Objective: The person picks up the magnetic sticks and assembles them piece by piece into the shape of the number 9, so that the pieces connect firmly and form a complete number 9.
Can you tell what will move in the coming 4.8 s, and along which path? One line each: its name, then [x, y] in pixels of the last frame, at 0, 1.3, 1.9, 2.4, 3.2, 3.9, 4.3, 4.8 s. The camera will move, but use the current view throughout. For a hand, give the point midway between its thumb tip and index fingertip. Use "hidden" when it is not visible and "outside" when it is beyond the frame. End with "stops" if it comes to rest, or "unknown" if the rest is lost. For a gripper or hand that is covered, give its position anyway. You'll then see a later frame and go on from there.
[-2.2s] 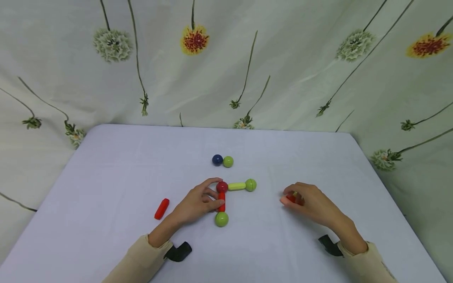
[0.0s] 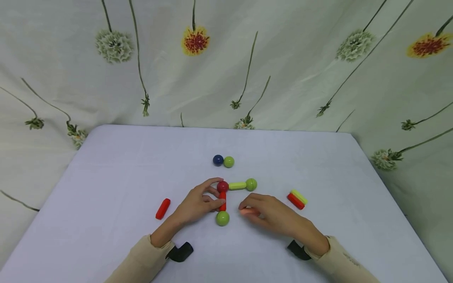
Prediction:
pink magnetic stick: [249, 211] [240, 220] stops
left hand: [215, 190] [215, 191] [215, 191] [215, 190] [223, 218] [223, 221] stops
right hand: [233, 213] [224, 222] [228, 220] [228, 219] [229, 218] [228, 219] [232, 201] [226, 165]

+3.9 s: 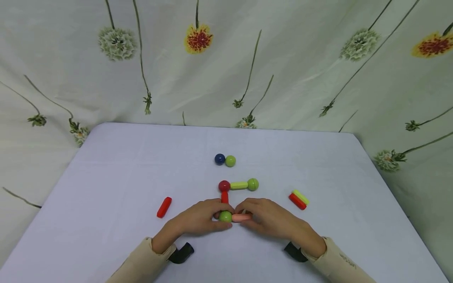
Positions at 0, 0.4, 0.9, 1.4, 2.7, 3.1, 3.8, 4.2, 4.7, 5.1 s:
green magnetic ball: [230, 161] [230, 161] [230, 161] [230, 161] [237, 163] [241, 162] [252, 167] [258, 182] [263, 202] [260, 212]
right hand: [229, 219] [234, 200] [228, 164] [222, 160] [226, 164] [231, 163] [240, 168] [248, 184] [251, 204] [248, 214]

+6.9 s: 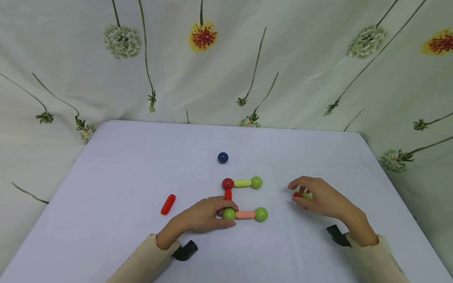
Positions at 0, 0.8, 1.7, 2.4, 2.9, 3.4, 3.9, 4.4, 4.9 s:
red magnetic stick: [297, 196] [297, 198] [279, 198] [274, 200] [265, 196] [260, 197] stops
right hand: [282, 194] [284, 197] [266, 200] [259, 197] [253, 191] [249, 191] [249, 186] stops

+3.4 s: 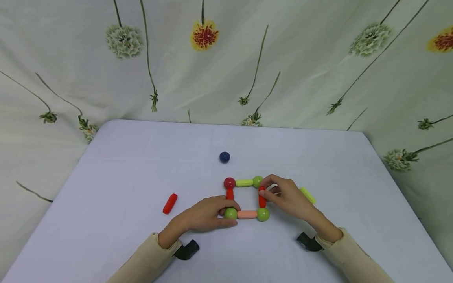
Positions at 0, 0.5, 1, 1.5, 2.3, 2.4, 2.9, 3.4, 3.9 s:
right hand: [251, 191] [251, 185] [250, 187] [250, 187] [258, 185] [260, 186] [276, 188] [292, 190] [295, 193]

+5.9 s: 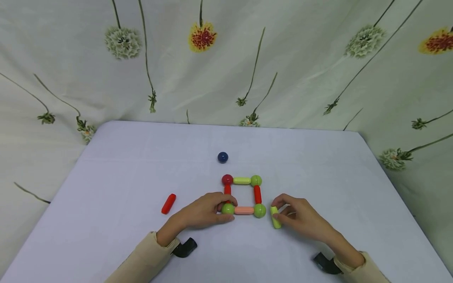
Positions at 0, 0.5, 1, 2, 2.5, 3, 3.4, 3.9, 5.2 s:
yellow-green magnetic stick: [275, 218] [269, 225] [266, 228] [263, 227] stops
right hand: [264, 213] [258, 219] [255, 216] [252, 212] [256, 207] [254, 192] [247, 171] [229, 156] [215, 160]

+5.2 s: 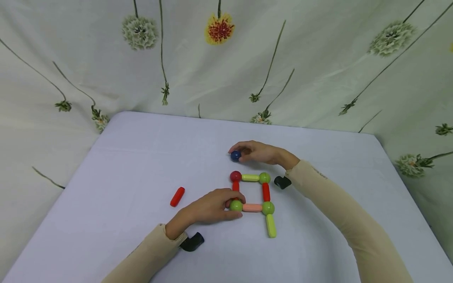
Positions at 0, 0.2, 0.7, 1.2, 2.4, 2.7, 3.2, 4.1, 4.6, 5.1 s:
dark blue magnetic ball: [236, 156] [236, 156] [238, 156] [241, 148] [266, 170] [271, 184] [277, 209] [277, 234] [275, 237] [273, 234]
left hand: [233, 209] [234, 210] [234, 210] [234, 209] [235, 205] [235, 203] [235, 203] [235, 203] [235, 203] [234, 199]
right hand: [226, 156] [226, 157] [227, 157] [231, 150] [255, 172] [258, 186] [265, 210] [266, 239] [263, 243] [260, 239]

